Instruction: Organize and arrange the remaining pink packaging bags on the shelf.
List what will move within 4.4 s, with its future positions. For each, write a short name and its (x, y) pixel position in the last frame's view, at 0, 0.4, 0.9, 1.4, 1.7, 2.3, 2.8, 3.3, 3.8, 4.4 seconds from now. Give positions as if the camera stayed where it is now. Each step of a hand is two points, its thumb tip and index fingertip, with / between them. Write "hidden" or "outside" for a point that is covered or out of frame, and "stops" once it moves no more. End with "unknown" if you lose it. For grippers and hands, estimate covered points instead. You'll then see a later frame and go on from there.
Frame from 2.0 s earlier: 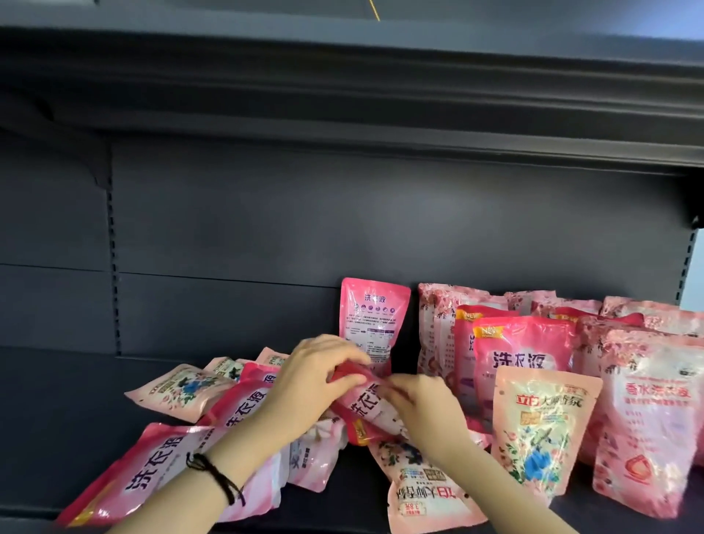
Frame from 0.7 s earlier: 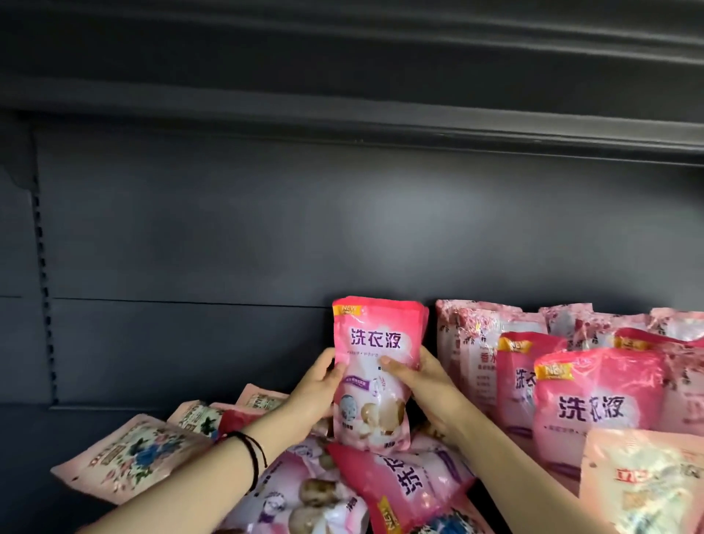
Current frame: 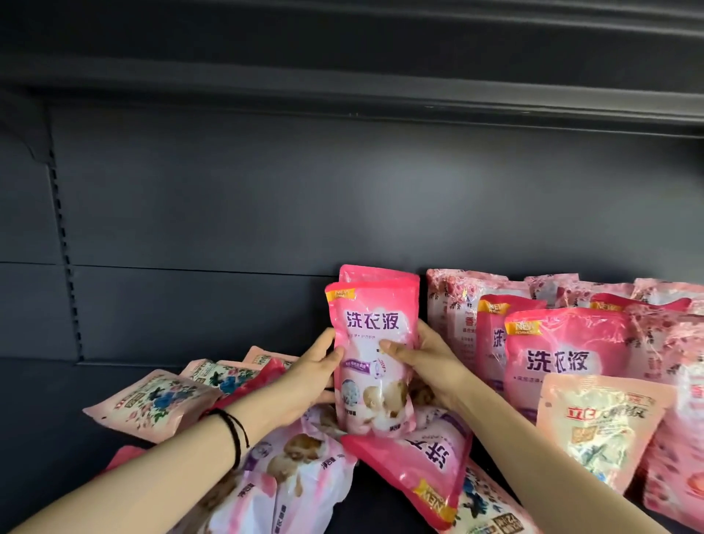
pink laundry detergent pouch: (374, 358) (362, 327) (368, 335) (369, 339) (380, 335) stops
pink laundry detergent pouch: (424, 457) (424, 457) (424, 457) (424, 457) (424, 457) (424, 457) (377, 436) (420, 386) (406, 377) (416, 364)
left hand: (342, 346)/(356, 338) (334, 326)/(346, 316) (349, 336)/(354, 325) (355, 315)/(355, 312) (341, 355)/(323, 345) (390, 498)/(373, 453) (360, 476)/(345, 445) (456, 423)/(415, 375) (379, 356)/(383, 360) (396, 360)/(378, 342)
right hand: (380, 345)/(383, 321) (375, 324)/(374, 312) (393, 310)/(385, 313) (396, 305)/(392, 311) (409, 317)/(427, 310) (426, 499)/(423, 462) (395, 441)/(399, 439) (412, 318)/(422, 328) (420, 324)/(412, 322) (440, 323)/(448, 343)

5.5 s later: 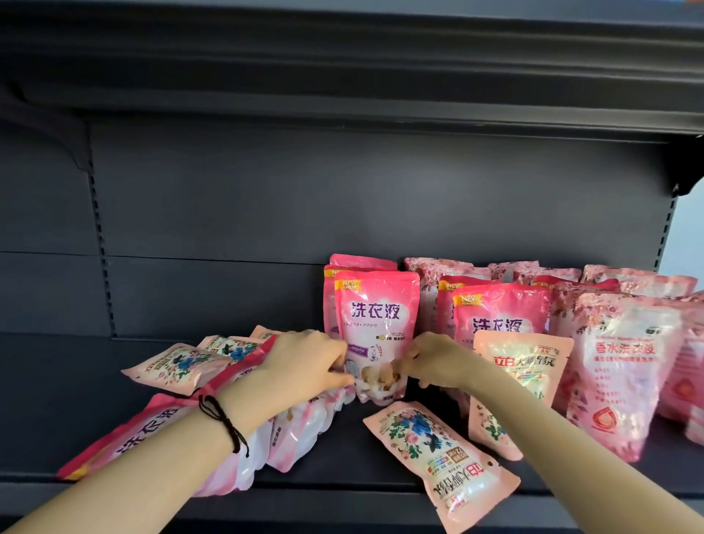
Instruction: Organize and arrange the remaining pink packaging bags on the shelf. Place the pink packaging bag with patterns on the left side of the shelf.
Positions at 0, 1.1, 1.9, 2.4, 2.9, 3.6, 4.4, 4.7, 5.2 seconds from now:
small peach floral pouch: (438, 460) (434, 449) (425, 386) (401, 402) (390, 373) (370, 374) stops
pink laundry detergent pouch: (148, 440) (148, 440) (148, 440) (148, 440) (148, 440) (148, 440) (167, 452) (174, 456) (175, 415)
left hand: (360, 371)/(337, 358) (448, 491)/(431, 466) (433, 361)/(423, 350) (382, 442)/(379, 411) (367, 399)/(360, 385) (265, 401)/(247, 391) (153, 415)/(117, 434) (152, 414)/(140, 409) (172, 337)/(167, 322)
right hand: (388, 366)/(402, 377) (473, 476)/(483, 488) (453, 432)/(454, 408) (434, 427)/(431, 422) (416, 397)/(414, 395) (373, 435)/(385, 422) (178, 403)/(203, 405) (170, 399)/(190, 399) (187, 353)/(196, 361)

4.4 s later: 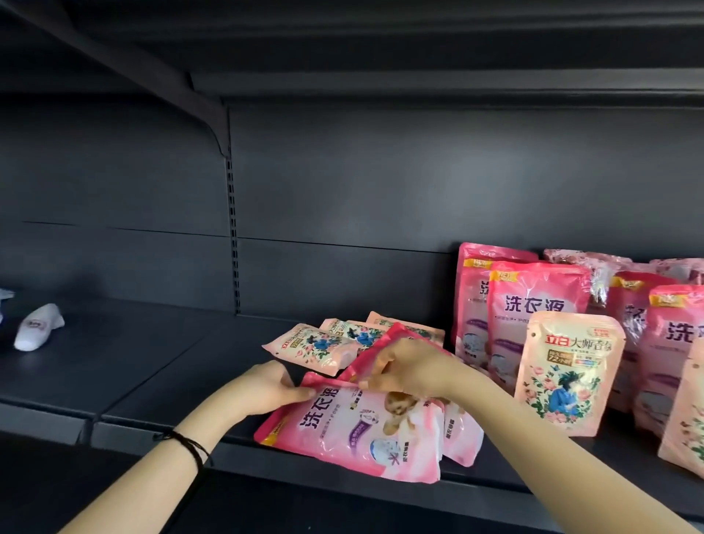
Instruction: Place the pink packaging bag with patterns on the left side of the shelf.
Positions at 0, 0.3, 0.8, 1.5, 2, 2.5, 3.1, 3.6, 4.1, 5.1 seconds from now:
pink laundry detergent pouch: (357, 429) (358, 433) (363, 393) (332, 334) (390, 320) (598, 358) (599, 381) (605, 371) stops
left hand: (320, 391)/(289, 405) (313, 389)/(305, 384) (339, 319)/(332, 304) (321, 337)/(318, 317) (376, 343)/(374, 326) (579, 384)/(562, 365) (593, 412)/(560, 384) (480, 425)/(440, 406) (332, 383)/(303, 363) (373, 306)/(358, 308)
right hand: (354, 383)/(368, 386) (338, 378)/(350, 379) (351, 335)/(352, 343) (358, 322)/(351, 325) (420, 315)/(417, 336) (638, 355)/(615, 355) (637, 395)/(650, 420) (621, 474)/(625, 470) (388, 402)/(398, 386) (372, 311)/(393, 311)

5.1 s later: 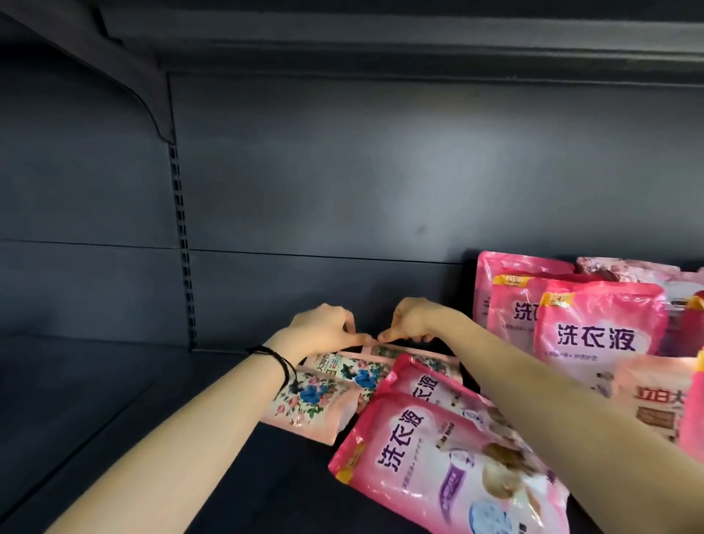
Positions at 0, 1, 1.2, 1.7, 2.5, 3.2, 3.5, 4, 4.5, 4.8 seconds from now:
small peach floral pouch: (412, 357) (406, 343) (398, 322) (388, 305) (394, 317) (421, 342) stops
pink laundry detergent pouch: (451, 468) (451, 468) (451, 468) (451, 468) (451, 468) (451, 468) (451, 468) (445, 472) (441, 439) (371, 384)
left hand: (374, 335)/(353, 335) (374, 329)/(368, 332) (378, 335)/(373, 330) (370, 319)/(373, 306) (371, 320)/(377, 312) (371, 386)/(358, 372) (379, 416)/(359, 400) (396, 427)/(366, 401) (368, 397)/(361, 395) (323, 315)/(318, 303)
right hand: (373, 340)/(396, 337) (385, 330)/(391, 328) (388, 304)/(393, 304) (407, 284)/(405, 288) (413, 310)/(403, 305) (417, 376)/(440, 365) (423, 393)/(449, 388) (415, 412)/(447, 419) (429, 363)/(433, 373) (409, 329)/(417, 345)

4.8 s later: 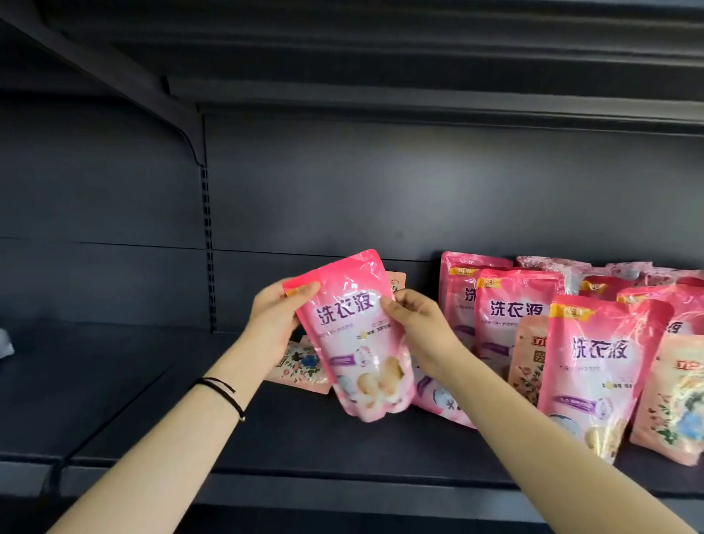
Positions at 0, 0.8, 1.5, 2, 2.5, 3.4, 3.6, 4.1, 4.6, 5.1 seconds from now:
pink laundry detergent pouch: (354, 336) (225, 347) (224, 341) stops
pink laundry detergent pouch: (440, 399) (440, 399) (440, 399) (438, 383) (432, 379) (409, 347) (414, 353) (428, 351) (441, 333) (439, 319)
left hand: (322, 290)/(319, 283) (203, 281)/(203, 274) (361, 370)/(352, 358) (389, 367)/(370, 366) (390, 366)/(377, 346) (364, 287)/(371, 283) (368, 287)/(377, 286) (391, 318)/(389, 300) (410, 348)/(407, 328) (410, 336)/(401, 319)
right hand: (381, 301)/(386, 311) (268, 324)/(266, 337) (393, 374)/(399, 361) (397, 350)/(404, 340) (423, 345)/(421, 349) (424, 324)/(424, 318) (424, 327)/(417, 316) (429, 329)/(430, 324) (432, 336)/(436, 321) (431, 323)/(437, 320)

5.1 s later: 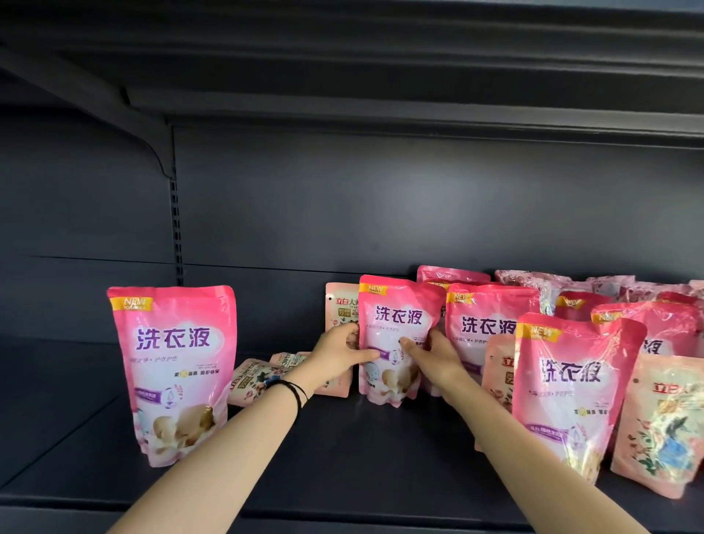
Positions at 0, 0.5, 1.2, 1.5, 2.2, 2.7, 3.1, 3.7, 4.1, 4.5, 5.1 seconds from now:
pink laundry detergent pouch: (395, 339) (385, 326) (385, 326) (385, 326) (385, 326) (385, 326) (385, 326) (385, 326) (385, 312) (351, 313) (353, 318)
small peach floral pouch: (319, 372) (319, 372) (299, 365) (304, 366) (296, 342) (298, 334) (356, 346) (374, 371) stops
left hand: (380, 355)/(373, 337) (312, 385)/(298, 373) (290, 348)/(269, 350) (275, 357)/(270, 357) (309, 305)/(319, 295) (280, 329)/(286, 329) (332, 336)/(336, 338) (339, 337)/(342, 337) (345, 340)/(351, 331) (323, 327)/(326, 320) (330, 365)/(329, 358)
right hand: (403, 341)/(411, 338) (368, 387)/(384, 402) (308, 358)/(324, 351) (308, 356)/(323, 346) (319, 323)/(321, 320) (333, 320)/(329, 331) (395, 323)/(385, 325) (422, 353)/(423, 347) (412, 359)/(406, 354) (378, 346)/(371, 357) (417, 355)/(410, 363)

